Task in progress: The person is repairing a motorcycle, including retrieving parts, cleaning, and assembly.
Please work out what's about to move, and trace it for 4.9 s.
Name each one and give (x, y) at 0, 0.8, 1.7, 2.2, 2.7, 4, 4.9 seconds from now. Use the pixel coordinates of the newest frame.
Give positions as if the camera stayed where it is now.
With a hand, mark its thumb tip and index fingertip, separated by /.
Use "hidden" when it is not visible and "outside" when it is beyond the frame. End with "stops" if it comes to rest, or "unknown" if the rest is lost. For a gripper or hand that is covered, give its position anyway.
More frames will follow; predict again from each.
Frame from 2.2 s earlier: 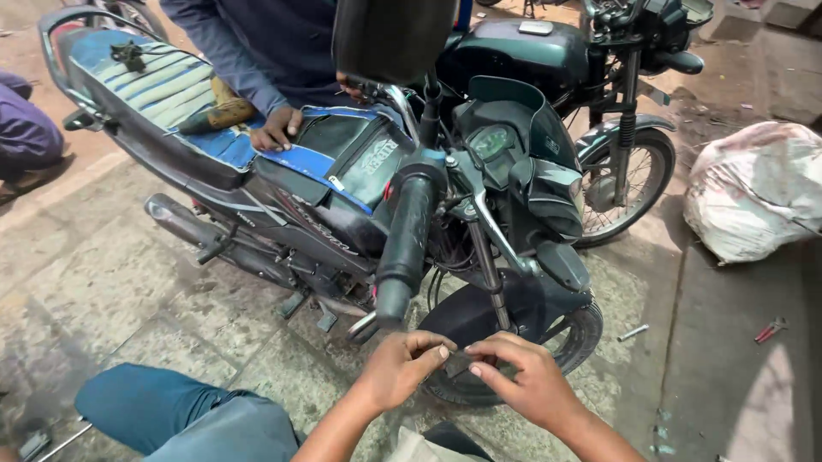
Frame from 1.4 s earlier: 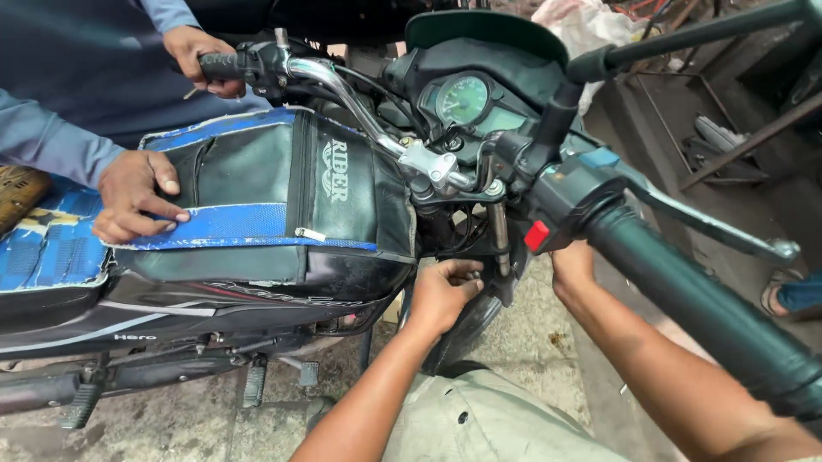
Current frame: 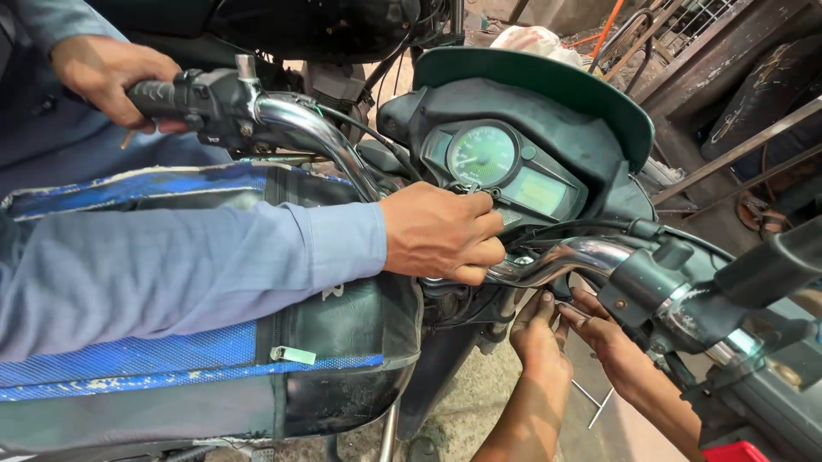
left hand: (408, 209)/(416, 207) (471, 252)/(455, 241) (443, 188)/(469, 194) (452, 210)/(469, 197) (483, 246)/(479, 221) (436, 148)/(431, 153) (203, 205)/(209, 192)
right hand: (590, 319)/(577, 288) (552, 310)/(550, 302) (538, 314)/(533, 309) (540, 321)/(535, 308) (522, 376)/(511, 366) outside (335, 458)/(341, 461)

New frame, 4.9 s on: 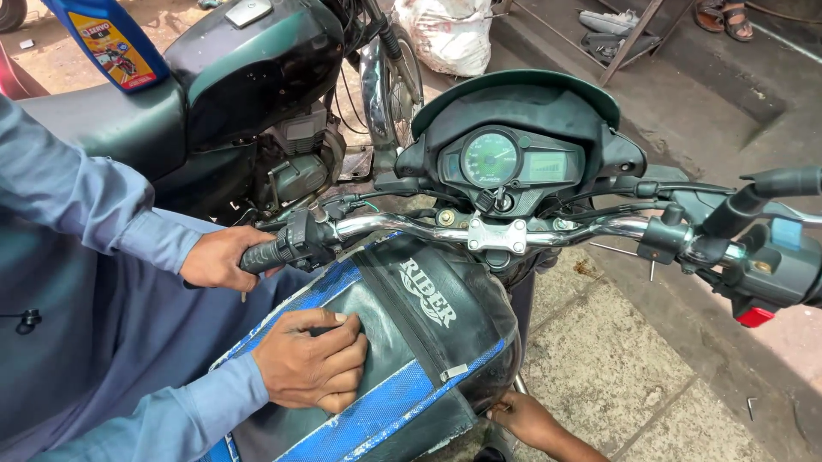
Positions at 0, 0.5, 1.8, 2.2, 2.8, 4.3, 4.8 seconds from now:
yellow and black cordless drill: hidden hidden hidden hidden (713, 447) (601, 331) (585, 311)
left hand: (334, 315)/(336, 306) (333, 320)/(328, 337) (444, 154)/(466, 158) (448, 158)/(466, 162) (526, 258)/(487, 224) (623, 299)/(594, 287) (608, 304)/(585, 277)

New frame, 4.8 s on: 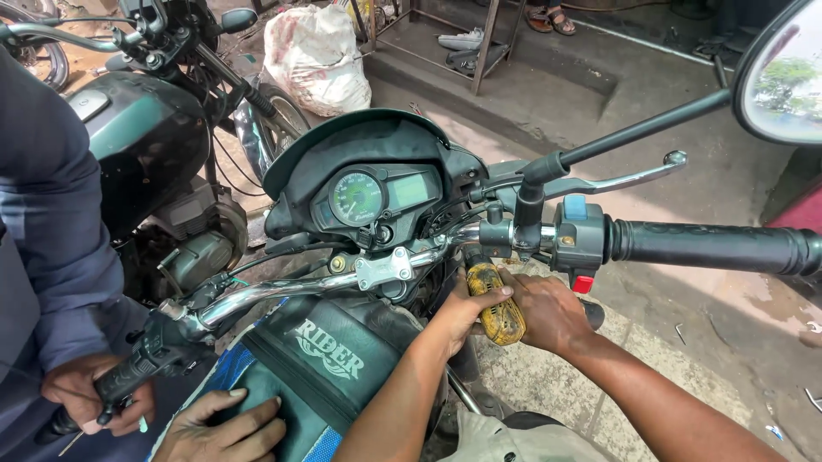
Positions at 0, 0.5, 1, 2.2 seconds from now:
yellow and black cordless drill: (496, 303) (495, 299) (493, 295) (483, 287)
left hand: (509, 290)/(488, 270) (509, 290)/(484, 261) (504, 284)/(480, 257) (489, 275)/(478, 260)
right hand: (510, 324)/(501, 262) (506, 322)/(501, 260) (506, 313)/(503, 263) (498, 300)/(497, 259)

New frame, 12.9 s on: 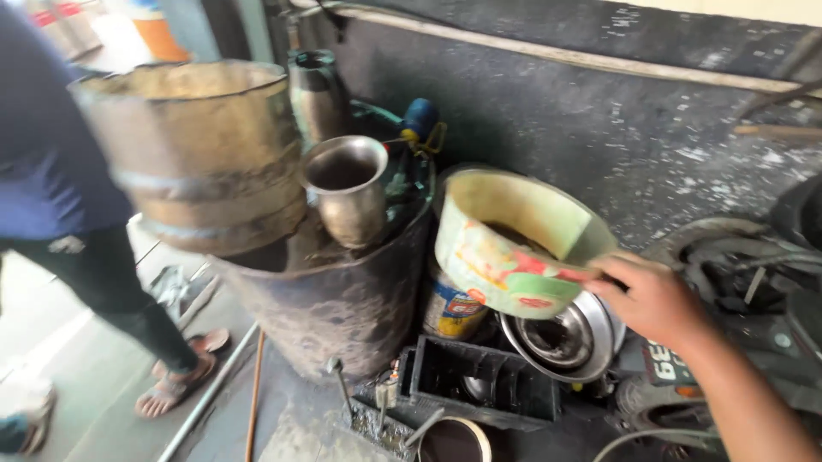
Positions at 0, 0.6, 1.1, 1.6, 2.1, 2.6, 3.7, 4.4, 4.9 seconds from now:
round printed plastic oil tub: (520, 246) (570, 192) (448, 125) (258, 307) outside outside outside outside outside
right hand: (588, 283)/(589, 267) (697, 220)/(687, 193) (569, 146)/(564, 111) unknown

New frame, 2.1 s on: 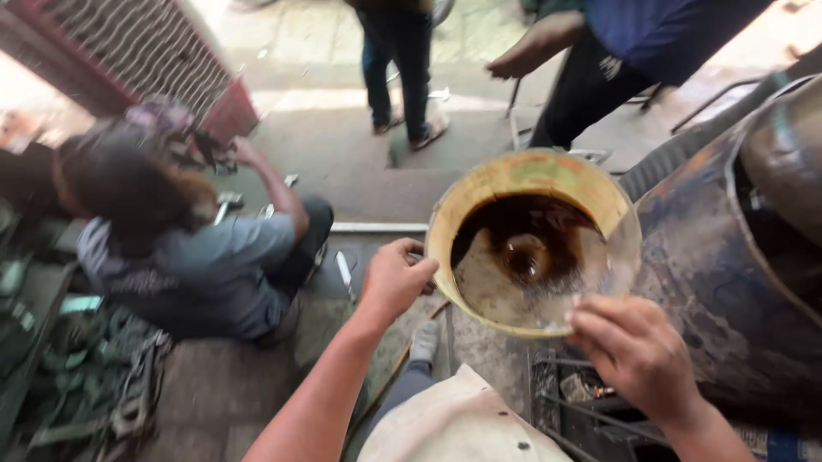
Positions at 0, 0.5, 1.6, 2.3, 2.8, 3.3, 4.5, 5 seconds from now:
round printed plastic oil tub: (533, 244) (414, 192) outside outside outside outside outside outside
left hand: (436, 261)/(432, 253) (343, 228)/(338, 221) (232, 0)/(222, 6) outside outside outside outside outside
right hand: (566, 343)/(572, 315) (493, 214)/(487, 207) outside outside outside outside outside outside

